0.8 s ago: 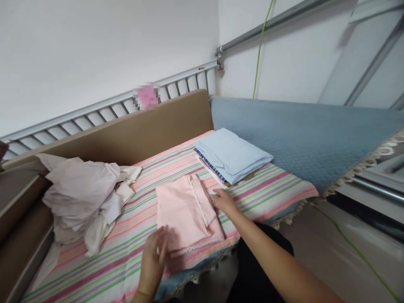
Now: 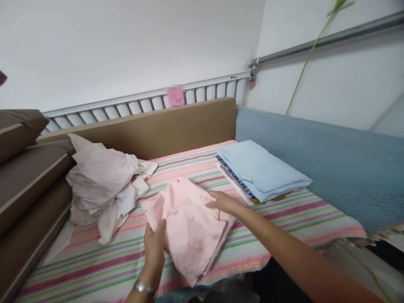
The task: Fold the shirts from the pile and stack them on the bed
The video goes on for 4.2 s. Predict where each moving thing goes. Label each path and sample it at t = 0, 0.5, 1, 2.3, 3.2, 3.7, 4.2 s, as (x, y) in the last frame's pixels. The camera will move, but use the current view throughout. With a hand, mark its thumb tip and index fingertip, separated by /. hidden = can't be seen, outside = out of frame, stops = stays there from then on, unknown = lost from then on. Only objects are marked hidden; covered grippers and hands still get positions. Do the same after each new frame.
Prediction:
pink shirt: (189, 226) (185, 237) (186, 238) (184, 232) (185, 235) stops
right hand: (210, 207)/(206, 202) (220, 207)/(217, 207) (215, 215)/(216, 221) (187, 233)/(191, 216) (204, 229)/(207, 215) stops

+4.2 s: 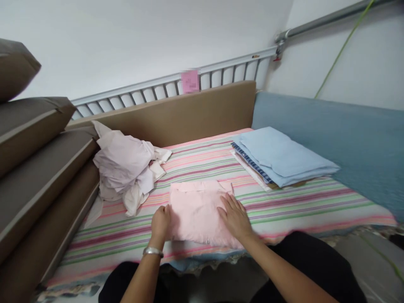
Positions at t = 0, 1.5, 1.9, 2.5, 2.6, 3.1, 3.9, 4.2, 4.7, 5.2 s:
pink shirt: (202, 214) (204, 213) (205, 195) (236, 167) (252, 158) (278, 149) (285, 148) (280, 152) stops
left hand: (167, 207)/(169, 215) (187, 205)/(185, 198) unknown
right hand: (221, 208)/(221, 197) (240, 206)/(239, 204) (223, 199)/(223, 199) (267, 170)/(260, 162) (287, 158)/(279, 152) (298, 160)/(297, 156) (311, 156)/(308, 146) (288, 168)/(300, 159) (300, 160)/(306, 154) (266, 177)/(261, 171)

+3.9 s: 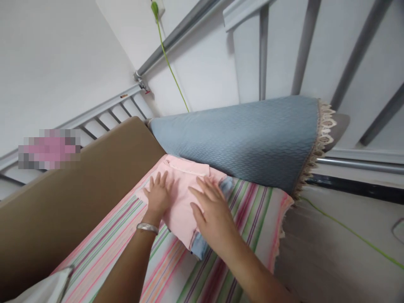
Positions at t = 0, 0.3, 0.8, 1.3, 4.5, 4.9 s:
left hand: (173, 181)/(168, 172) (172, 187)/(167, 180) outside/(132, 284) outside unknown
right hand: (200, 202)/(193, 187) (201, 212)/(206, 189) (199, 206)/(202, 189) (176, 277)/(171, 259) outside outside

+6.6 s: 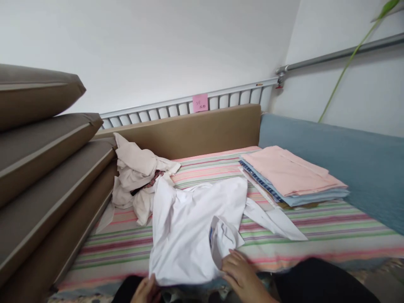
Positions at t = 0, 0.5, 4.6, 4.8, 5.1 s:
white collared shirt with blue label: (196, 229) (196, 229) (186, 204) (191, 206) (203, 222)
left hand: (154, 274)/(152, 280) (162, 219)/(160, 222) unknown
right hand: (221, 271)/(223, 277) (232, 283)/(231, 286) (250, 209)/(251, 208) (256, 207)/(257, 205) (265, 211)/(269, 210)

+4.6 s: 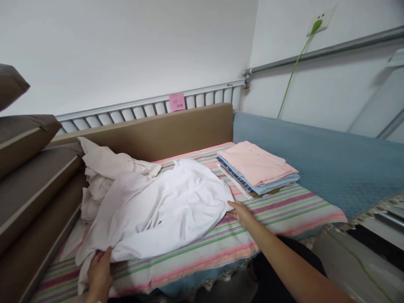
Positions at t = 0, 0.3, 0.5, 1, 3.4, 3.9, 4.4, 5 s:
white collared shirt with blue label: (167, 209) (172, 210) (182, 228) (175, 218) (171, 220) (179, 218) (178, 222) (169, 223)
right hand: (227, 204)/(228, 203) (231, 202)/(233, 200) (239, 204)/(242, 203) (215, 255)/(207, 237) unknown

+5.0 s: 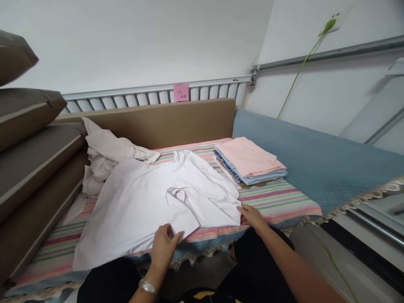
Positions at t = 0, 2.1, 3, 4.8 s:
white collared shirt with blue label: (163, 200) (144, 210) (132, 213) (89, 221)
left hand: (180, 232)/(173, 227) (136, 238)/(133, 252) (63, 231)/(61, 234) unknown
right hand: (237, 207)/(239, 211) (158, 265)/(154, 267) (192, 236)/(187, 238) (134, 213)/(134, 213)

